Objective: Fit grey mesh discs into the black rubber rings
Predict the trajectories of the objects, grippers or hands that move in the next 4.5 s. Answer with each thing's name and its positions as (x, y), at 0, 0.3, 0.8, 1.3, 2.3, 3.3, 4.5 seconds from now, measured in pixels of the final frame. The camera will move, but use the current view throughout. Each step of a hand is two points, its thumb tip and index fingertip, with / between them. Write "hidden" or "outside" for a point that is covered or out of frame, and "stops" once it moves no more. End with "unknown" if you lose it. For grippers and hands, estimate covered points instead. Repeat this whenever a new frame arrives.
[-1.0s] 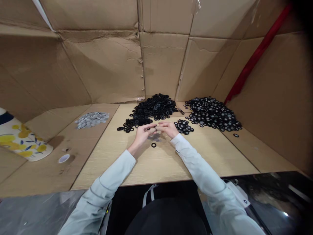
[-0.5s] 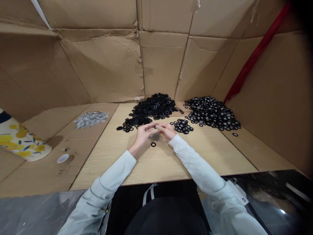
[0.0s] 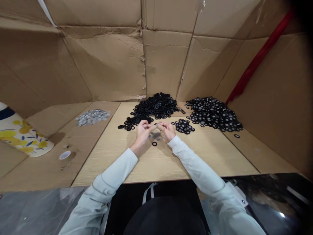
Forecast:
left hand: (157, 126)/(149, 123) (157, 126)/(151, 122) (158, 127)/(157, 124) (159, 126)/(157, 122) (160, 128)/(154, 125) (160, 127)/(156, 124) (158, 127)/(148, 123)

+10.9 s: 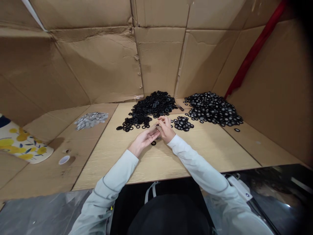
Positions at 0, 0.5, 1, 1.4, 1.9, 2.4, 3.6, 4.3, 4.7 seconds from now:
black rubber ring: (154, 143) (154, 143) (154, 143) (154, 143) hidden hidden (146, 133) (152, 135) (153, 134)
left hand: (154, 128)/(156, 124) (158, 128)/(156, 124) (157, 128)/(155, 124) (158, 128)/(155, 124) (154, 126)/(157, 126) (155, 129)/(156, 127) (148, 130)/(145, 127) (155, 134)/(156, 133) (155, 133)/(157, 133)
right hand: (158, 126)/(155, 126) (155, 127)/(156, 128) (155, 127)/(156, 128) (156, 127)/(157, 128) (155, 127)/(155, 127) (158, 129)/(154, 128) (154, 137)/(152, 135) (156, 133)/(156, 131) (154, 132)/(155, 131)

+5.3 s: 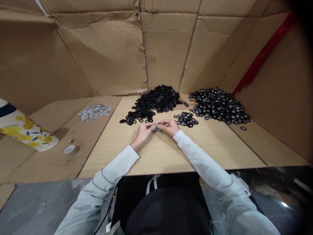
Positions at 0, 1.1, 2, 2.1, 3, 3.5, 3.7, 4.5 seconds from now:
left hand: (157, 126)/(158, 127) (161, 127)/(161, 124) (161, 127)/(161, 124) (161, 127)/(161, 124) (162, 128)/(162, 124) (163, 130)/(164, 126) (164, 133)/(166, 125) (160, 124)/(155, 120)

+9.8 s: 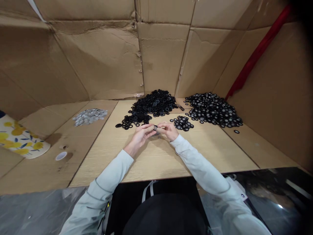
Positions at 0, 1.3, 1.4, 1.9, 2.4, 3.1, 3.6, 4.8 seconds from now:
black rubber ring: (156, 127) (156, 128) (156, 128) (156, 128) (170, 126) stops
grey mesh disc: (156, 127) (156, 128) (156, 128) (156, 128) (170, 126) stops
left hand: (154, 127)/(153, 125) (153, 128)/(155, 127) (153, 129)/(156, 128) (153, 130)/(155, 127) (150, 133)/(150, 127) (144, 135)/(142, 135) (140, 132)/(138, 134) (143, 126)/(143, 124)
right hand: (155, 129)/(156, 129) (155, 127)/(156, 129) (155, 128)/(156, 129) (156, 128)/(156, 129) (169, 123)/(167, 122) (158, 133)/(157, 130) (158, 134)/(156, 134) (157, 134)/(155, 134)

